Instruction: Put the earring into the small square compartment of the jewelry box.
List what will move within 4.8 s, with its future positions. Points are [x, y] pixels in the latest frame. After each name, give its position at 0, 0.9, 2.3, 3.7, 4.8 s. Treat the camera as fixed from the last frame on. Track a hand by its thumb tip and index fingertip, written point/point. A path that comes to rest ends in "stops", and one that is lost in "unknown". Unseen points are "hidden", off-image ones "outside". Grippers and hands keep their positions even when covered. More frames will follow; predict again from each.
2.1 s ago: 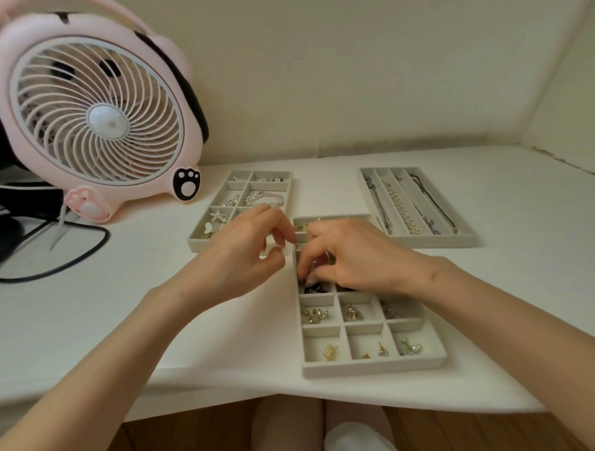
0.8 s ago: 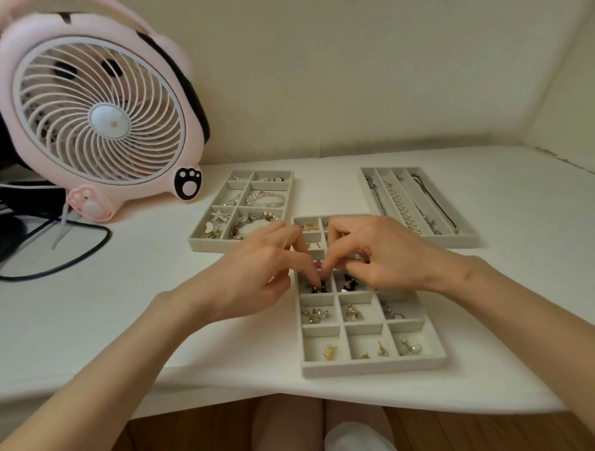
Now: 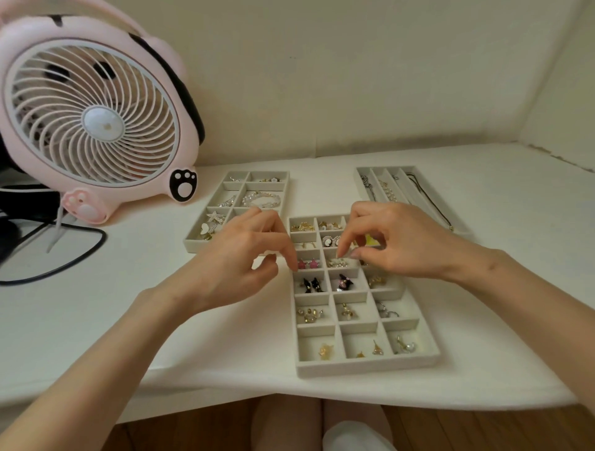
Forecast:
black and pink mouse earring: [342, 286] hidden [343, 284] [342, 229] hidden
black and pink mouse earring: [347, 281] [345, 282] [375, 244] hidden hidden
left hand: [273, 256]/[301, 268] [283, 244]/[310, 248] [348, 280]/[359, 276] [347, 243]/[344, 222] [349, 263]/[337, 240]
right hand: [344, 255]/[337, 260] [335, 282]/[341, 274] [372, 238]/[378, 241] [349, 255]/[346, 246] [338, 247]/[342, 248]

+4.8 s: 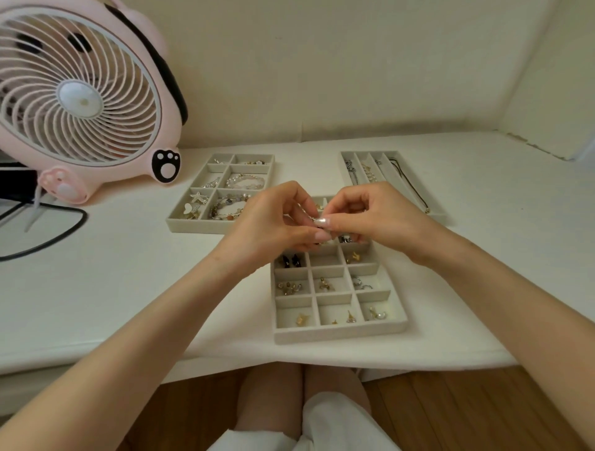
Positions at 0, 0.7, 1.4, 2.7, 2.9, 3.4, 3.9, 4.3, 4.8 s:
left hand: [327, 239]/[316, 217] [335, 264]/[320, 246] [303, 256]/[322, 260] [294, 250]/[318, 264] [295, 249]/[318, 264] [289, 249]/[319, 260] [290, 251]/[316, 262] [292, 251]/[321, 259] [301, 237]/[314, 221]
right hand: [317, 224]/[320, 225] [317, 248]/[321, 255] [318, 250]/[317, 252] [324, 254]/[321, 258] [326, 249]/[321, 254] [319, 252]/[310, 254] [320, 247]/[315, 249] [339, 226]/[325, 222] [337, 231]/[321, 213]

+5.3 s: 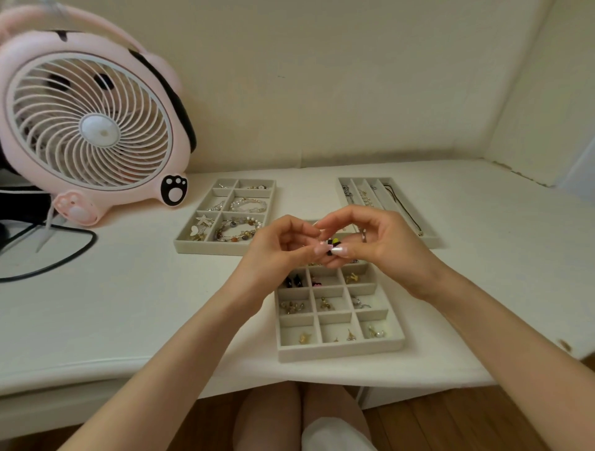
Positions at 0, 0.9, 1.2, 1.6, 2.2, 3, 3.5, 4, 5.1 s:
black and pink mouse earring: [332, 247] [336, 276] [330, 277] stops
small gold stud earring: [350, 278] [350, 278] [350, 278] [350, 278] [350, 278] [353, 272] [358, 254] [338, 240] [350, 257]
small gold stud earring: [355, 277] hidden hidden hidden hidden hidden hidden [359, 279] [361, 260]
left hand: [326, 249]/[320, 237] [336, 266]/[339, 262] [325, 265]/[335, 263] [329, 273]/[340, 274] [322, 261]/[327, 258] [337, 251]/[340, 252] [360, 256]/[366, 248] [341, 241]/[340, 239] [353, 253]/[344, 254]
right hand: [333, 249]/[317, 230] [353, 259]/[353, 251] [358, 258]/[355, 255] [360, 257]/[357, 253] [353, 269]/[350, 266] [349, 270]/[354, 269] [360, 263]/[355, 255] [349, 279]/[349, 275] [353, 259]/[359, 257]

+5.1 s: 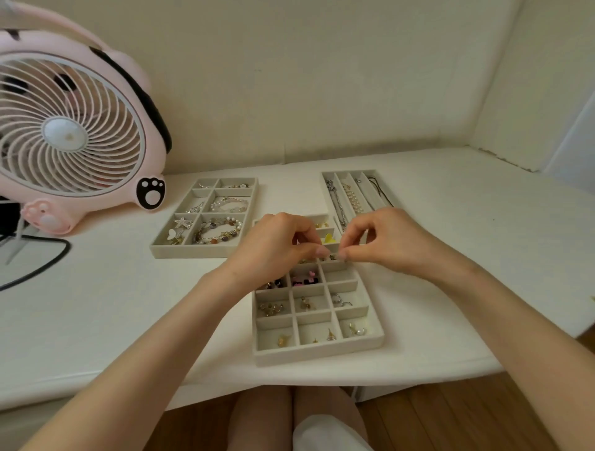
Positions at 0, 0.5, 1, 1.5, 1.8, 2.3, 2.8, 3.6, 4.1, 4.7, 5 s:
small gold stud earring: [329, 254] [331, 265] [333, 275] stops
small gold stud earring: [340, 257] [354, 238] [348, 238] [341, 240] [339, 242] [335, 238] [338, 233] [337, 240] [348, 275] stops
left hand: [332, 250]/[323, 251] [341, 266]/[331, 266] [328, 249]/[331, 252] [333, 257]/[338, 263] [331, 263]/[340, 271] [321, 228]/[329, 233] [336, 238]/[350, 238] [335, 236]/[338, 234] [344, 267]/[355, 272] [346, 270]/[354, 272] [346, 263]/[352, 259]
right hand: [333, 256]/[338, 254] [355, 238]/[358, 239] [352, 241]/[351, 236] [345, 244]/[338, 237] [344, 246]/[336, 240] [342, 240]/[337, 235] [342, 232]/[337, 227] [356, 228]/[354, 227] [360, 228]/[359, 227] [359, 229]/[358, 227] [354, 234]/[351, 233]

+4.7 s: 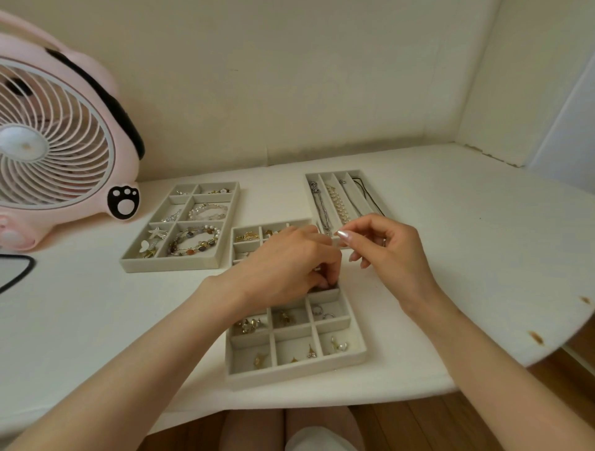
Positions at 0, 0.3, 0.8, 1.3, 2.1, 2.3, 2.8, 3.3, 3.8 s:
gold dangling earring: [285, 318] [285, 318] [285, 318] [285, 318] [285, 318] [285, 318] [285, 318] [298, 298] [315, 278]
left hand: [328, 279]/[336, 280] [328, 271]/[334, 267] [307, 224]/[314, 264] [304, 230]/[313, 249] [298, 239]/[306, 243] [298, 239]/[305, 243] [276, 219]/[285, 209] [281, 256]/[283, 251] [300, 310]/[295, 303]
right hand: [341, 234]/[339, 233] [335, 240]/[332, 239] [340, 236]/[328, 262] [335, 243]/[317, 274] [334, 266]/[329, 307] [339, 263]/[327, 305] [287, 306]/[287, 306] [288, 300]/[292, 299] [310, 279]/[316, 277]

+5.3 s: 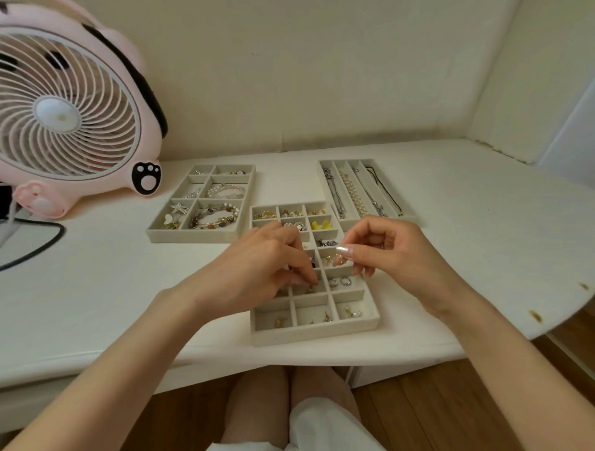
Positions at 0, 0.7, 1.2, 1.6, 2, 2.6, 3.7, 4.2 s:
small gold crystal earring: [311, 288] [303, 288] [303, 287] [307, 288] [307, 262] [314, 284] [303, 285] [303, 287]
left hand: [307, 279]/[323, 280] [311, 275]/[316, 274] [303, 259]/[304, 258] [316, 278]/[319, 275] [309, 256]/[313, 259] [321, 274]/[322, 268] [313, 271]/[321, 274] [299, 288]/[305, 283]

